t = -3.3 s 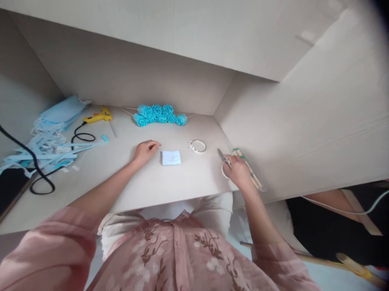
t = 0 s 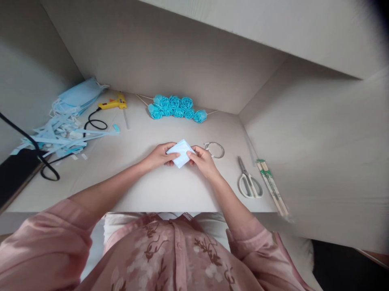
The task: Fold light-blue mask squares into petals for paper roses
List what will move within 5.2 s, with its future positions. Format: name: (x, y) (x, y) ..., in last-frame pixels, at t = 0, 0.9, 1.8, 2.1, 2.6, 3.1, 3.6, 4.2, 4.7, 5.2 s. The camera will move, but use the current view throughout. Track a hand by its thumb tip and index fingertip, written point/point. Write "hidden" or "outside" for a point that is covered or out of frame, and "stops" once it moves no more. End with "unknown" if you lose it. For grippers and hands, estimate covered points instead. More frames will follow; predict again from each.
left hand: (182, 154)/(180, 151) (176, 152)/(179, 149) (177, 151)/(180, 147) (174, 149)/(177, 150) (180, 151)/(181, 139) (180, 155)/(183, 143) (182, 151)/(182, 146) (180, 151)/(178, 154) (183, 156)/(180, 160) (182, 157)/(178, 162)
right hand: (186, 152)/(187, 154) (188, 156)/(183, 151) (189, 154)/(186, 148) (188, 157)/(183, 156) (193, 151)/(186, 142) (184, 156)/(182, 156) (185, 153)/(183, 152) (193, 150)/(189, 140) (185, 158)/(181, 156) (183, 154)/(185, 148)

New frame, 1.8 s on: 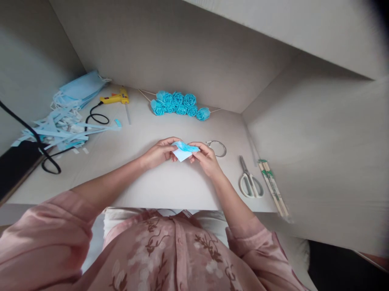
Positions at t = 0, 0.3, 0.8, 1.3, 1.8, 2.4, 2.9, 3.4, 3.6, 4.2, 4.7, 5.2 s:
left hand: (180, 148)/(182, 145) (177, 146)/(179, 147) (182, 149)/(183, 137) (182, 152)/(185, 140) (184, 149)/(184, 144) (183, 148)/(180, 152) (185, 154)/(182, 158) (185, 155)/(180, 160) (184, 157)/(180, 161) (184, 149)/(184, 149) (183, 152)/(179, 151) (180, 140)/(186, 139)
right hand: (192, 152)/(188, 146) (190, 154)/(185, 154) (195, 149)/(189, 139) (186, 154)/(184, 153) (188, 151)/(186, 150) (195, 147)/(192, 138) (187, 156)/(183, 153) (185, 151)/(187, 146) (185, 154)/(187, 138) (190, 149)/(191, 145) (184, 153)/(184, 149) (188, 151)/(187, 143)

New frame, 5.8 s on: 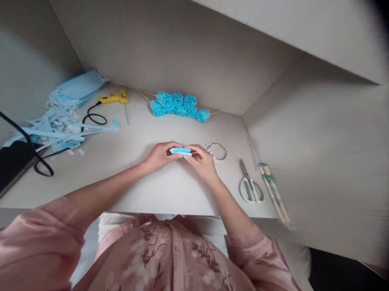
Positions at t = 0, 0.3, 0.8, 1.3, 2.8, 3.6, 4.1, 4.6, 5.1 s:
right hand: (184, 156)/(184, 148) (185, 155)/(186, 156) (188, 156)/(182, 154) (185, 155)/(185, 148) (199, 144)/(187, 146) (186, 152)/(195, 136) (188, 153)/(191, 138) (183, 159)/(187, 133) (188, 157)/(187, 152)

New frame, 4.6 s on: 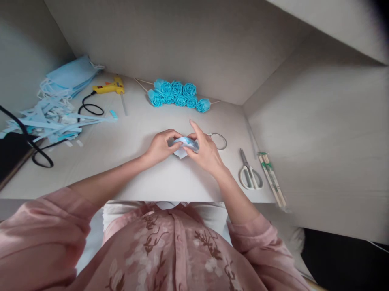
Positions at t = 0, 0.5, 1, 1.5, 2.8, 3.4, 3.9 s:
left hand: (182, 142)/(182, 141) (181, 147)/(182, 138) (183, 149)/(186, 137) (184, 146)/(186, 135) (184, 152)/(187, 135) (180, 143)/(182, 141) (182, 144)/(179, 141)
right hand: (184, 148)/(188, 122) (189, 147)/(188, 142) (189, 150)/(188, 139) (187, 149)/(187, 146) (188, 152)/(184, 142) (191, 147)/(188, 145) (188, 150)/(188, 142)

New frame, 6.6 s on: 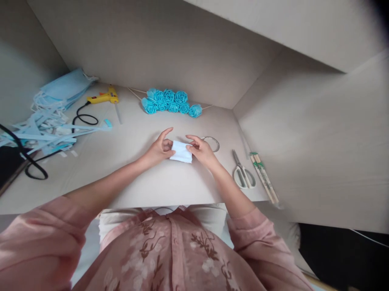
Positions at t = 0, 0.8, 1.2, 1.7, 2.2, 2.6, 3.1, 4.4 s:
stack of light-blue mask squares: (181, 151) (181, 151) (179, 152) (176, 143) stops
left hand: (176, 154)/(172, 129) (182, 167)/(185, 161) (176, 152)/(180, 135) (174, 144)/(172, 140) (173, 149)/(175, 137) (174, 147)/(174, 137) (173, 146)/(172, 134) (171, 149)/(173, 135)
right hand: (187, 147)/(184, 137) (187, 146)/(182, 138) (181, 147)/(179, 135) (177, 149)/(178, 135) (178, 151)/(178, 144) (178, 153)/(183, 152) (177, 154)/(181, 153) (179, 149)/(178, 144)

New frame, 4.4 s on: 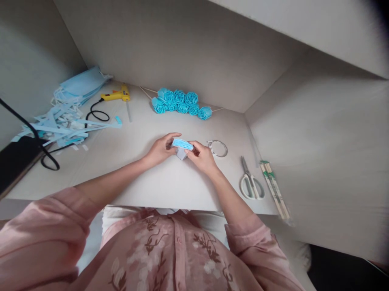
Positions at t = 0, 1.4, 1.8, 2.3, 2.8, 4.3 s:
left hand: (178, 150)/(181, 136) (179, 149)/(180, 143) (177, 148)/(176, 149) (179, 149)/(176, 150) (181, 148)/(177, 149) (181, 143)/(178, 142)
right hand: (186, 151)/(184, 146) (188, 149)/(185, 146) (187, 150)/(185, 146) (187, 148)/(185, 142) (183, 152)/(182, 145) (196, 142)/(193, 130)

